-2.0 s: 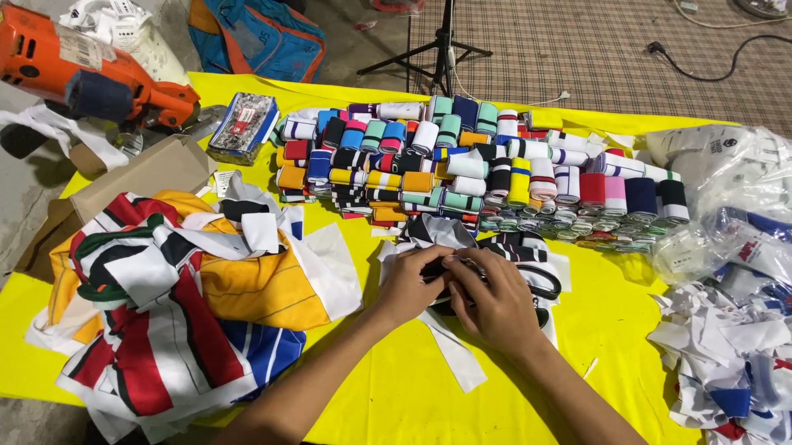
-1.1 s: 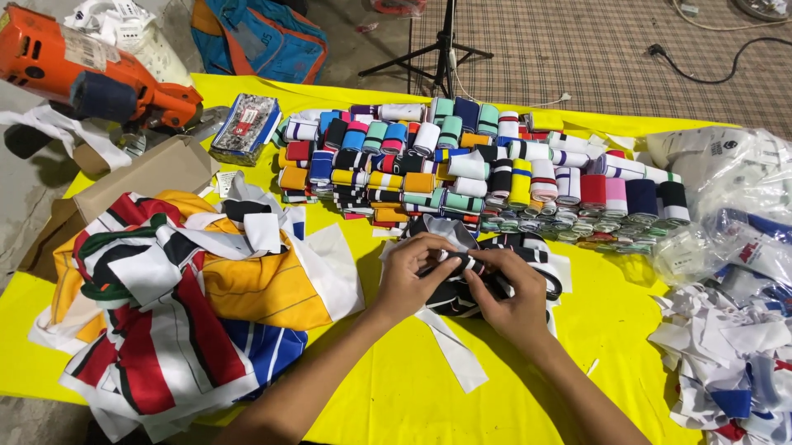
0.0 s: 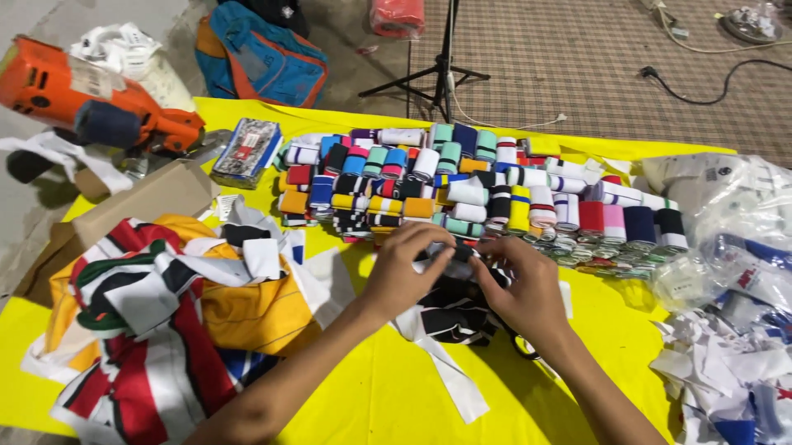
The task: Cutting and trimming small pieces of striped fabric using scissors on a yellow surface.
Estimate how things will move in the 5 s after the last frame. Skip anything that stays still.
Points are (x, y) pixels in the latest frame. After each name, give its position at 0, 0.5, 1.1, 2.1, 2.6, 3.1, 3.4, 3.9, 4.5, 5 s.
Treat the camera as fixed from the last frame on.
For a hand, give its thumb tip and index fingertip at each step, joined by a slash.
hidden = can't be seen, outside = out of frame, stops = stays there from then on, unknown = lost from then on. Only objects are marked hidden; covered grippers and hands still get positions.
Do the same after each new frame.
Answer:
small black striped fabric roll: (455, 252) (411, 243) hidden (414, 272) (411, 268) (380, 248) (374, 249) (400, 247) (462, 187) (467, 192)
pale white fabric roll: (468, 193) (468, 193) (468, 193) (457, 190) (458, 186) (387, 176) (370, 196) (381, 198) stops
left hand: (448, 251)/(455, 243) (431, 232)/(434, 226) (448, 224)/(452, 217) (421, 275)/(426, 264) (417, 271)/(418, 259) (387, 256)/(383, 232) (383, 256)/(375, 233) (404, 259)/(401, 235) (454, 194)/(459, 186) (457, 196)/(465, 191)
right hand: (471, 261)/(477, 251) (475, 242)/(481, 237) (519, 206)/(524, 201) (464, 205)/(459, 189) (467, 202)/(468, 183) (386, 186)/(394, 171) (378, 208)/(378, 193) (421, 242)/(420, 220) (485, 193)/(485, 181) (487, 196)/(486, 188)

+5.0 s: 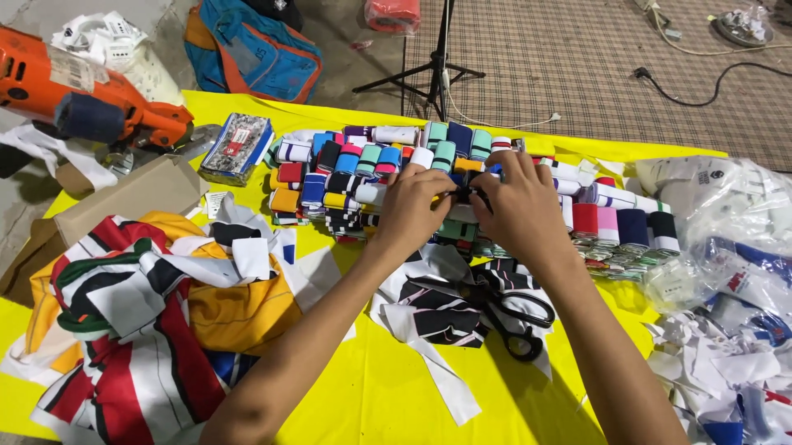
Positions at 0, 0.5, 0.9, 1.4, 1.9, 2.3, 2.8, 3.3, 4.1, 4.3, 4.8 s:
black striped fabric with white edges: (448, 311) (448, 311) (448, 311) (446, 315) (458, 301) (460, 305) (458, 318) (448, 314) (444, 312) (442, 311) (416, 322)
large black scissors: (494, 305) (494, 305) (494, 305) (494, 305) hidden hidden hidden (493, 337) (506, 342) (503, 340) (499, 317)
left hand: (448, 196)/(457, 190) (447, 194)/(459, 186) (457, 273)/(448, 263) (420, 326)/(432, 310) (402, 298)/(410, 286) (402, 301)/(394, 290) (439, 324)/(436, 315) (417, 313)/(420, 297) (398, 299)/(405, 283) (395, 298)/(398, 276) (361, 267)/(344, 238)
right hand: (478, 196)/(478, 188) (474, 199)/(474, 192) (457, 296)/(467, 280) (454, 341)/(459, 319) (491, 300)/(489, 306) (503, 302)/(497, 312) (493, 306)/(476, 304) (475, 333)/(477, 321) (478, 351)/(489, 329) (478, 341)/(497, 331) (491, 329)/(506, 310)

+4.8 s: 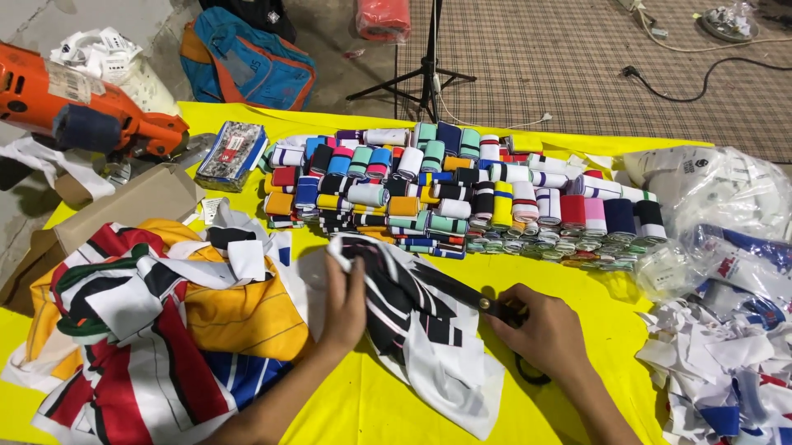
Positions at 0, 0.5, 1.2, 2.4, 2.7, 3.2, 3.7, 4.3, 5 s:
black striped fabric with white edges: (415, 315) (421, 317) (425, 324) (427, 327) (427, 326) (424, 318) (433, 296) (433, 287) (428, 282)
large black scissors: (496, 309) (494, 303) (495, 307) (546, 341) stops
left hand: (357, 261)/(341, 235) (408, 299)/(392, 254) (399, 300)/(396, 256) (410, 314)/(402, 267) (411, 314)/(402, 267) (406, 302)/(398, 254) (397, 277)/(381, 236) (411, 293)/(382, 243) (392, 278)/(371, 239)
right hand: (488, 321)/(502, 302) (483, 312)/(496, 292) (501, 296)/(502, 292) (514, 302)/(517, 292) (510, 315)/(509, 300) (489, 308)/(492, 296) (481, 292)/(483, 315) (455, 318)/(476, 263) (454, 325)/(463, 312)

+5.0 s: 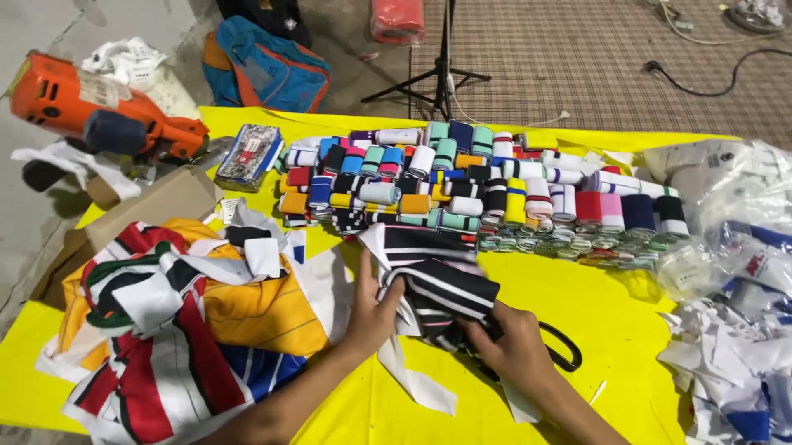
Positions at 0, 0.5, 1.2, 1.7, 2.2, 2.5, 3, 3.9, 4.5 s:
black striped fabric with white edges: (439, 282) (464, 285) (467, 296) (457, 275) (462, 288) (462, 317) (442, 340) (441, 328) (438, 333)
left hand: (403, 277)/(382, 239) (441, 303)/(384, 236) (424, 287)/(385, 248) (413, 259)/(395, 217) (423, 307)/(430, 303) (425, 340)/(464, 281) (423, 285)/(407, 274) (391, 261)/(389, 243) (395, 264)/(381, 231)
right hand: (465, 325)/(474, 312) (506, 272)/(468, 276) (493, 324)/(475, 299) (495, 307)/(493, 261) (517, 294)/(509, 279) (504, 304)/(529, 313) (460, 335)/(451, 315) (451, 312)/(455, 297) (473, 301)/(466, 300)

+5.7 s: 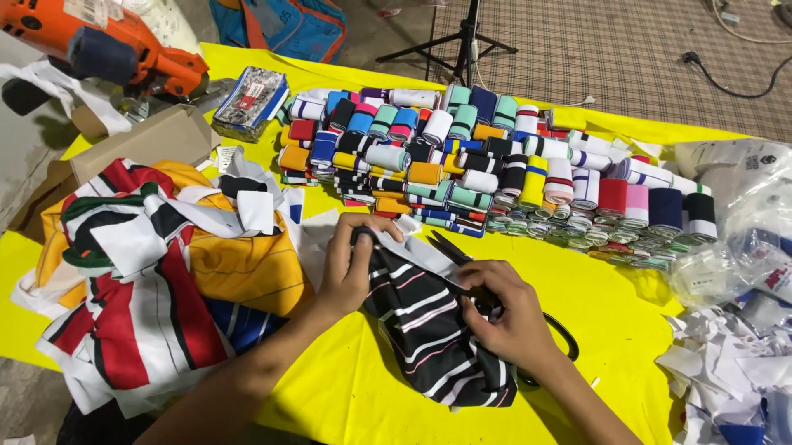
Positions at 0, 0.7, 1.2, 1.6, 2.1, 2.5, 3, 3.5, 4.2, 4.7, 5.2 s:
black striped fabric with white edges: (431, 324) (439, 340) (437, 335) (433, 351) (428, 343) (429, 339) (431, 339) (428, 339) (446, 340) (419, 332) (471, 312)
left hand: (370, 237)/(379, 225) (432, 313)/(437, 302) (401, 290)/(417, 283) (440, 348)/(424, 305) (416, 274)/(415, 279) (436, 282)/(441, 266) (438, 293)/(445, 274) (418, 276)/(436, 262) (427, 306)/(434, 298) (434, 297)/(435, 268) (437, 389)/(458, 278)
right hand: (462, 303)/(461, 292) (459, 316)/(455, 302) (478, 297)/(482, 292) (459, 303)/(453, 297) (452, 308)/(460, 300) (466, 293)/(462, 276) (493, 276)/(502, 268) (457, 278)/(477, 241) (528, 253)/(536, 252) (425, 345)/(452, 266) (522, 266)/(503, 263)

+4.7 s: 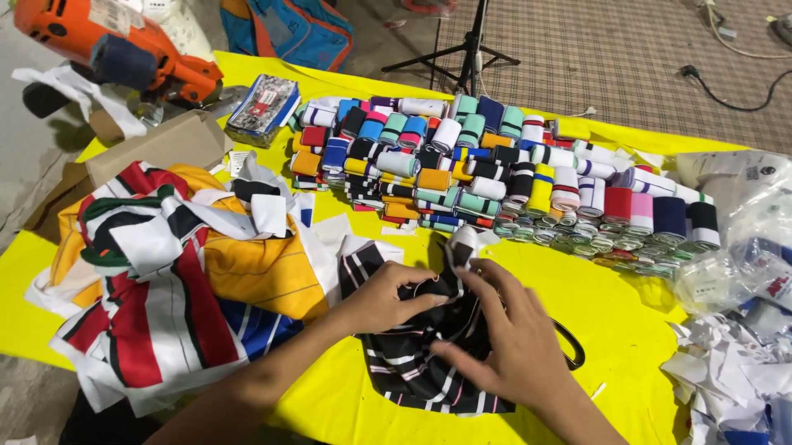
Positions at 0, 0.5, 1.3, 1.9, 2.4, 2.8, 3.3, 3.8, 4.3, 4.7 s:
black striped fabric with white edges: (427, 334) (478, 314) (435, 291) (437, 263) (433, 270) (431, 253) (429, 258) (425, 263) stops
left hand: (441, 300)/(441, 272) (446, 389)/(466, 281) (423, 291)/(435, 235) (400, 276)/(428, 277) (392, 312)/(448, 269) (432, 292)/(450, 286) (394, 249)/(404, 275) (428, 299)/(409, 274) (437, 288)/(443, 293) (446, 298)/(441, 298)
right hand: (433, 346)/(459, 270) (527, 270)/(508, 267) (450, 328)/(450, 320) (490, 300)/(481, 296) (486, 297)/(481, 276) (490, 304)/(484, 294) (447, 343)/(441, 349) (446, 340)/(453, 330) (478, 336)/(470, 343) (461, 316)/(451, 318)

